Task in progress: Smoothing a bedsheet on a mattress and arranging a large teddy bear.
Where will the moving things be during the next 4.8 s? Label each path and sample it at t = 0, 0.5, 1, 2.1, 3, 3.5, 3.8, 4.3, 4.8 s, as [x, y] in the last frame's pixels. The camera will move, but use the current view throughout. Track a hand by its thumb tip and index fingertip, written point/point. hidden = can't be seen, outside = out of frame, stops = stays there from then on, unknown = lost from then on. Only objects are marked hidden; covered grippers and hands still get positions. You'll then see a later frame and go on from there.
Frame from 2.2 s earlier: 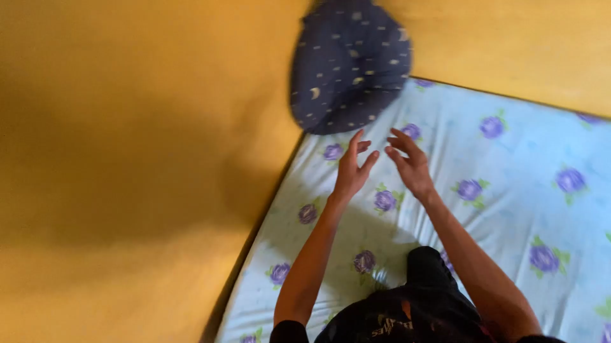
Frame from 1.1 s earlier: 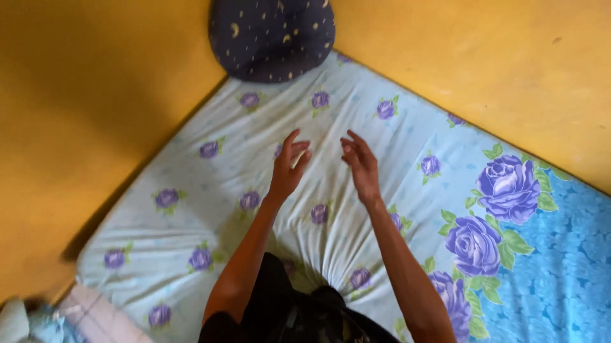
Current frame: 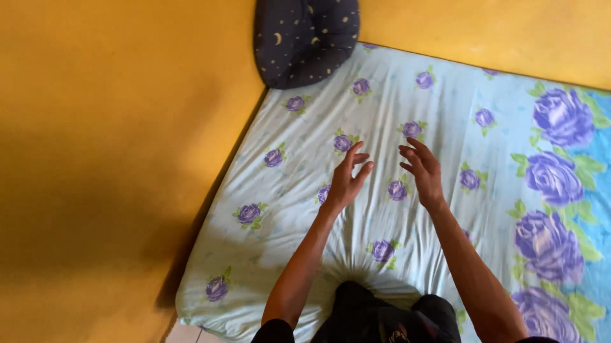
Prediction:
blue floral bedsheet: [420, 191] [420, 191] [420, 191] [380, 307] [361, 293] [374, 313] [379, 314] [387, 320] [371, 331]
left hand: [373, 165]/[363, 142] [393, 224]/[386, 200] [375, 279]/[369, 262] [347, 316]/[338, 291] [287, 314]/[274, 299] [309, 310]/[300, 297] [383, 342]/[384, 325] outside outside/[336, 338]
right hand: [408, 149]/[408, 138] [418, 218]/[421, 203] [390, 277]/[394, 264] [370, 328]/[386, 310] [295, 313]/[302, 291] [343, 325]/[353, 306] outside/[398, 331] outside [349, 333]/[357, 319]

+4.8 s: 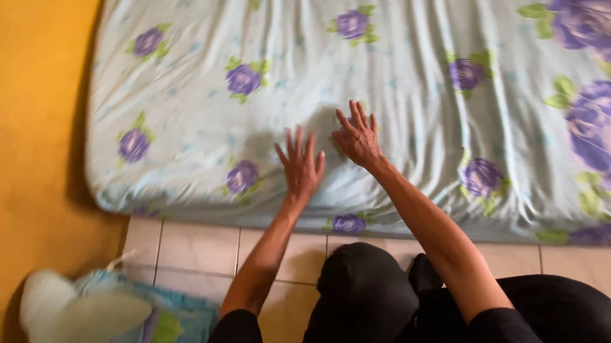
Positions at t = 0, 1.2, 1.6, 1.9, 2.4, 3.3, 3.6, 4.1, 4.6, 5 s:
blue floral bedsheet: [358, 110] [275, 106] [269, 109] [260, 110] [268, 125] [276, 132] [279, 116] [415, 14] stops
left hand: [323, 155]/[314, 134] [136, 202]/[134, 204] [112, 193]/[102, 192] [109, 195]/[103, 196] [139, 226]/[140, 226] [168, 226]/[174, 223] [167, 214]/[167, 216] [217, 135]/[211, 125] [424, 111]/[432, 97] [532, 52]/[527, 13]
right hand: [333, 134]/[337, 112] [209, 198]/[218, 198] [201, 201]/[202, 188] [203, 200]/[210, 196] [209, 207]/[213, 206] [244, 235]/[244, 238] [222, 225]/[221, 227] [330, 124]/[329, 119] [454, 134]/[460, 122] [579, 64]/[606, 28]

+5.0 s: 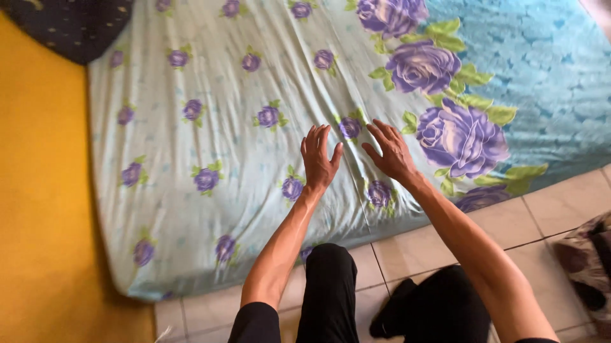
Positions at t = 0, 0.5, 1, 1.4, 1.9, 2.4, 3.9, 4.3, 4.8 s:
left hand: [341, 144]/[330, 127] [279, 126]/[240, 80] [292, 24]/outside [428, 10]/[336, 4] outside outside outside outside outside
right hand: [364, 144]/[366, 126] [310, 71]/[313, 15] outside outside outside outside outside outside outside

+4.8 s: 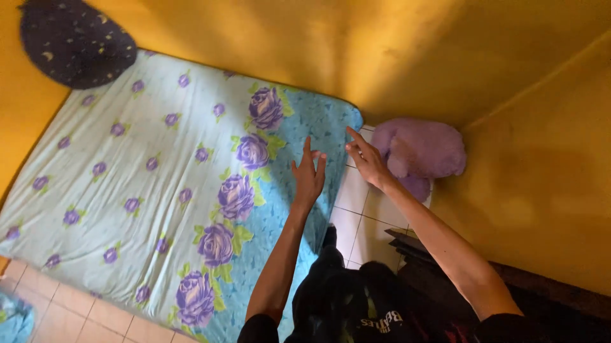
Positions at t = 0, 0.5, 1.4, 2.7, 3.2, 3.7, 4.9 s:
large purple teddy bear: [416, 154] [416, 154] [416, 154] [406, 145] [403, 149] [407, 146] [407, 156]
left hand: [323, 155]/[309, 138] [376, 133]/[362, 117] [417, 160]/[417, 144] [389, 123]/[387, 111] [368, 130]/[368, 128] [401, 136]/[386, 128] [394, 131]/[391, 129]
right hand: [348, 146]/[347, 129] [400, 124]/[398, 111] [452, 146]/[455, 142] [430, 150]/[446, 134] [443, 144]/[446, 138] [455, 129]/[460, 129] [445, 140]/[449, 132]

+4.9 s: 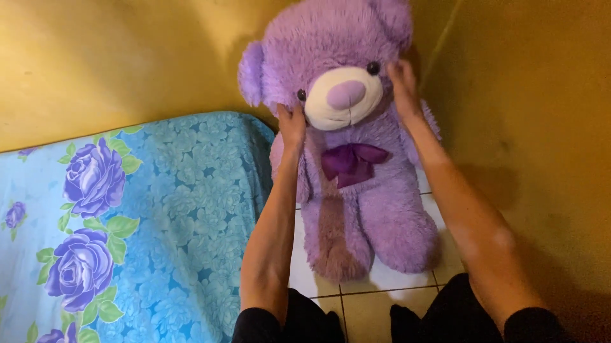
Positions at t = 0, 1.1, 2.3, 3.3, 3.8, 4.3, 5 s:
large purple teddy bear: [351, 148] [357, 160] [362, 168] [355, 170] [355, 177] [360, 178] [363, 157]
left hand: [296, 103]/[294, 106] [316, 163]/[309, 157] [310, 166]/[306, 158] [305, 148]/[287, 143] [310, 159]/[288, 159] [320, 159]/[300, 160] [296, 159]/[286, 147]
right hand: [391, 65]/[392, 57] [397, 149]/[399, 143] [402, 161]/[406, 150] [385, 138]/[401, 137] [381, 136]/[404, 138] [384, 141]/[405, 142] [415, 127]/[427, 112]

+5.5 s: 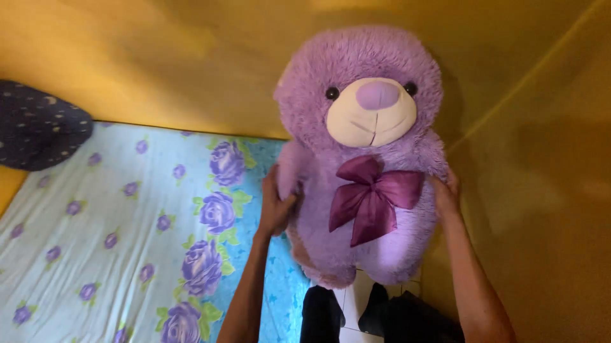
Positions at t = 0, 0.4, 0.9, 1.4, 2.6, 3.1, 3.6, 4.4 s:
large purple teddy bear: [363, 167] [266, 145] [247, 139] [237, 153] [207, 211] outside outside outside
left hand: [294, 195]/[275, 165] [228, 174]/[199, 157] [179, 184]/[144, 170] [184, 178]/[171, 172] [147, 268]/[134, 278] outside outside outside
right hand: [423, 175]/[430, 160] [336, 130]/[335, 110] [306, 31]/outside [281, 93]/[272, 77] [247, 156]/[231, 140] [170, 286]/[151, 269] outside outside

